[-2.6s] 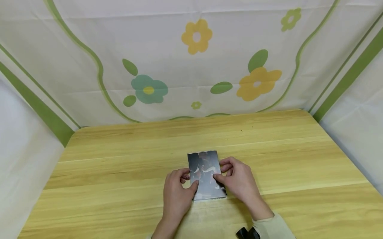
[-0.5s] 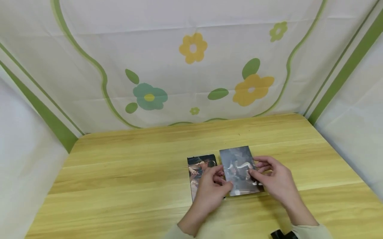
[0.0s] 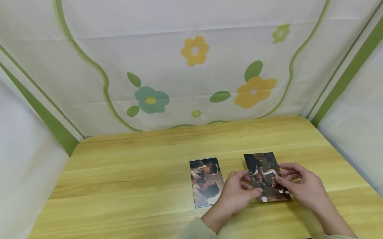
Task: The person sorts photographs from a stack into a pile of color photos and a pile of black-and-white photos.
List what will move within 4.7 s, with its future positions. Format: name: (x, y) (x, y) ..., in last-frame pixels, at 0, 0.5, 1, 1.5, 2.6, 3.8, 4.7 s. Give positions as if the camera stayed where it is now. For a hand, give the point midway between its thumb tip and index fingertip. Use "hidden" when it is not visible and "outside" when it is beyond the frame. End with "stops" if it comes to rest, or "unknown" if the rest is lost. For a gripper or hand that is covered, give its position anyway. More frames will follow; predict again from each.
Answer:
left hand: (257, 181) (261, 184) (260, 186) (260, 185) (216, 177) (194, 183) (197, 183)
right hand: (278, 172) (282, 175) (281, 177) (282, 178) (255, 173) (227, 181) (221, 182)

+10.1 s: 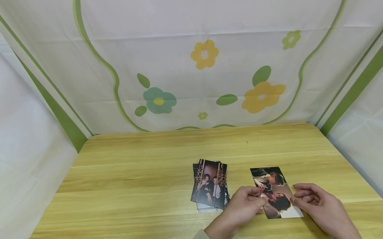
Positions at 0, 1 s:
color photo of two people face to face: (276, 192) (269, 186)
left hand: (268, 199) (220, 185)
right hand: (295, 192) (258, 183)

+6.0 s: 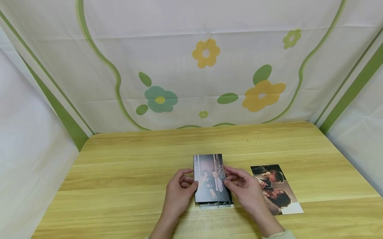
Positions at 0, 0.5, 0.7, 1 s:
color photo of two seated people in suits: (211, 178) (211, 176) (219, 177) (236, 178)
left hand: (196, 179) (197, 177) (204, 178) (223, 180)
right hand: (224, 176) (227, 174) (234, 174) (253, 176)

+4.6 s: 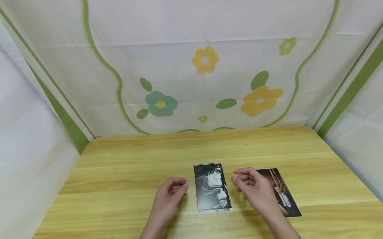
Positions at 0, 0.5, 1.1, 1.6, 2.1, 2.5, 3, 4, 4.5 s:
left hand: (188, 185) (193, 187) (199, 190) (202, 192) (201, 192) (200, 191) (198, 188) stops
right hand: (234, 177) (230, 182) (224, 186) (223, 188) (223, 188) (224, 187) (224, 186) stops

